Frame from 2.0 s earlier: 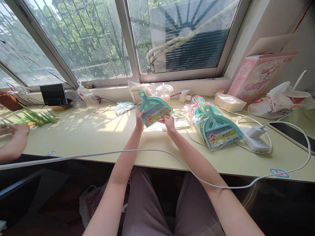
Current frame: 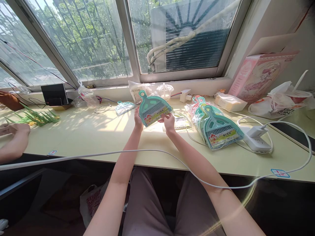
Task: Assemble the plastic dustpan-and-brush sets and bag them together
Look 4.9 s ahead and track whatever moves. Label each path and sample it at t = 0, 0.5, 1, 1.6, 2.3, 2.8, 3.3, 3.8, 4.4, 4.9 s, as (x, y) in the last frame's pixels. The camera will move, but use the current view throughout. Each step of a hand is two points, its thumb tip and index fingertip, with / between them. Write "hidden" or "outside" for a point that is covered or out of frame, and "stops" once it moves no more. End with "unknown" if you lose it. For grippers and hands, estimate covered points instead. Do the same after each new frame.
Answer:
teal plastic dustpan: (154, 108) (160, 105) (156, 107) (155, 109) (153, 109) (154, 107) (151, 108) (132, 104) stops
small teal hand brush: (154, 108) (159, 105) (156, 107) (155, 109) (153, 108) (154, 107) (151, 108) (133, 105) stops
yellow printed label card: (157, 115) (162, 112) (159, 115) (158, 116) (157, 115) (158, 113) (155, 116) (148, 124) (145, 127) (152, 137)
clear plastic bag: (153, 108) (155, 101) (147, 103) (133, 109) (113, 118) (112, 124) stops
left hand: (136, 106)/(142, 105) (146, 107)/(149, 112) (139, 109)/(143, 110) (131, 112)/(136, 109) (110, 125)/(108, 123) (131, 105)/(131, 102) (139, 108)/(142, 108) (125, 110)/(128, 111) stops
right hand: (162, 114)/(163, 114) (167, 112)/(169, 113) (163, 112)/(165, 113) (161, 113)/(163, 113) (162, 112)/(163, 112) (163, 111)/(164, 111) (161, 114)/(161, 113) (150, 120)/(152, 117) (145, 123)/(145, 127) (152, 131)/(151, 128)

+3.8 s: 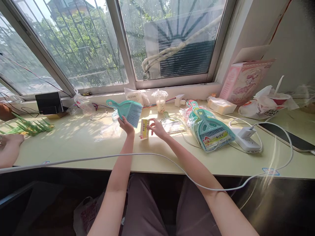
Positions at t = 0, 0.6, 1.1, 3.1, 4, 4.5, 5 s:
teal plastic dustpan: (128, 110) (128, 110) (129, 110) (144, 123) (145, 128) (140, 121) (144, 121)
small teal hand brush: (129, 111) (130, 112) (131, 111) (183, 152) (178, 152) (168, 148) (144, 121)
yellow printed label card: (144, 129) (141, 132) (149, 142) (148, 146) stops
left hand: (121, 116)/(125, 117) (121, 116)/(124, 117) (122, 116)/(126, 118) (135, 121)/(133, 123) (135, 125)/(136, 125) (130, 117)/(131, 116) (138, 116)/(141, 118)
right hand: (146, 126)/(148, 122) (141, 128)/(142, 132) (149, 136)/(148, 134) (178, 141)/(181, 142) (176, 141)/(175, 139) (166, 137)/(166, 135) (147, 112)/(148, 113)

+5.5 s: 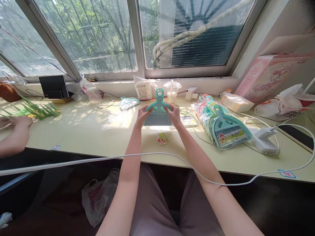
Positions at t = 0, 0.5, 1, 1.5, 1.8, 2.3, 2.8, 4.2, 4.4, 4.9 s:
teal plastic dustpan: (159, 112) (158, 115) (158, 114) (145, 104) (140, 107) (146, 105) (162, 109) (152, 114) (148, 117) (150, 121)
small teal hand brush: (159, 111) (158, 114) (158, 113) (145, 105) (142, 108) (147, 107) (163, 110) (152, 114) (149, 117) (150, 121)
yellow printed label card: (162, 138) (162, 138) (162, 138) (162, 138) (163, 139) (154, 127) (169, 117) (160, 117) (158, 119) (157, 123)
left hand: (155, 108)/(153, 109) (155, 110)/(151, 112) (153, 109)/(151, 110) (137, 103)/(136, 105) (139, 108)/(136, 108) (146, 108)/(141, 105) (164, 115)/(160, 108) (127, 121)/(123, 119) (133, 121)/(131, 119) (131, 122)/(133, 118)
right hand: (163, 106)/(163, 102) (163, 108)/(163, 106) (162, 107)/(162, 106) (160, 111)/(160, 109) (156, 137)/(153, 132) (156, 114)/(156, 114) (173, 106)/(172, 106) (155, 117)/(159, 114) (152, 120)/(155, 117) (153, 123)/(156, 120)

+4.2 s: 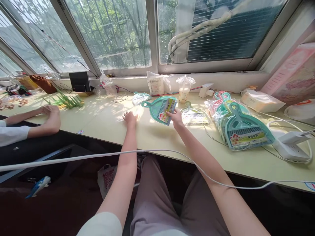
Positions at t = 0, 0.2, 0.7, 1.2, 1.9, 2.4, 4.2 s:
teal plastic dustpan: (161, 109) (158, 112) (159, 115) (161, 113) (165, 107) (164, 106) (161, 104)
small teal hand brush: (162, 109) (159, 112) (159, 115) (161, 113) (164, 106) (164, 106) (161, 104)
yellow printed label card: (169, 111) (166, 113) (165, 117) (167, 114) (169, 111) (169, 111) (167, 109)
clear plastic bag: (128, 113) (132, 114) (137, 113) (147, 103) (154, 96) (154, 96) (159, 101)
left hand: (138, 115)/(134, 112) (144, 115)/(141, 113) (142, 116)/(143, 113) (143, 109)/(146, 105) (152, 105)/(146, 100) (153, 103)/(149, 97) (145, 102)/(158, 100)
right hand: (164, 112)/(168, 110) (161, 115)/(165, 112) (162, 118)/(165, 115) (163, 115)/(166, 113) (166, 111)/(170, 110) (167, 111)/(170, 110) (164, 109)/(168, 108)

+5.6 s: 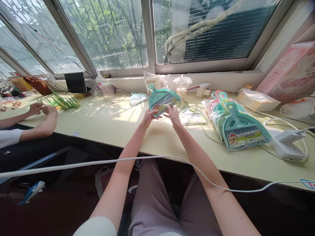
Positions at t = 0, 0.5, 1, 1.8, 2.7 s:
teal plastic dustpan: (162, 100) (150, 101) (156, 106) (161, 105) (166, 96)
small teal hand brush: (162, 100) (150, 101) (156, 106) (161, 104) (166, 96)
yellow printed label card: (164, 108) (152, 104) (158, 110) (163, 112) (166, 106)
clear plastic bag: (161, 100) (149, 101) (156, 106) (161, 104) (165, 97)
left hand: (159, 111)/(160, 108) (147, 109)/(146, 107) (150, 112)/(150, 110) (158, 118)/(158, 115) (159, 105)/(157, 103)
right hand: (166, 105)/(167, 107) (164, 109)/(164, 102) (165, 107)/(167, 106) (171, 104)/(172, 106) (177, 103)/(179, 101)

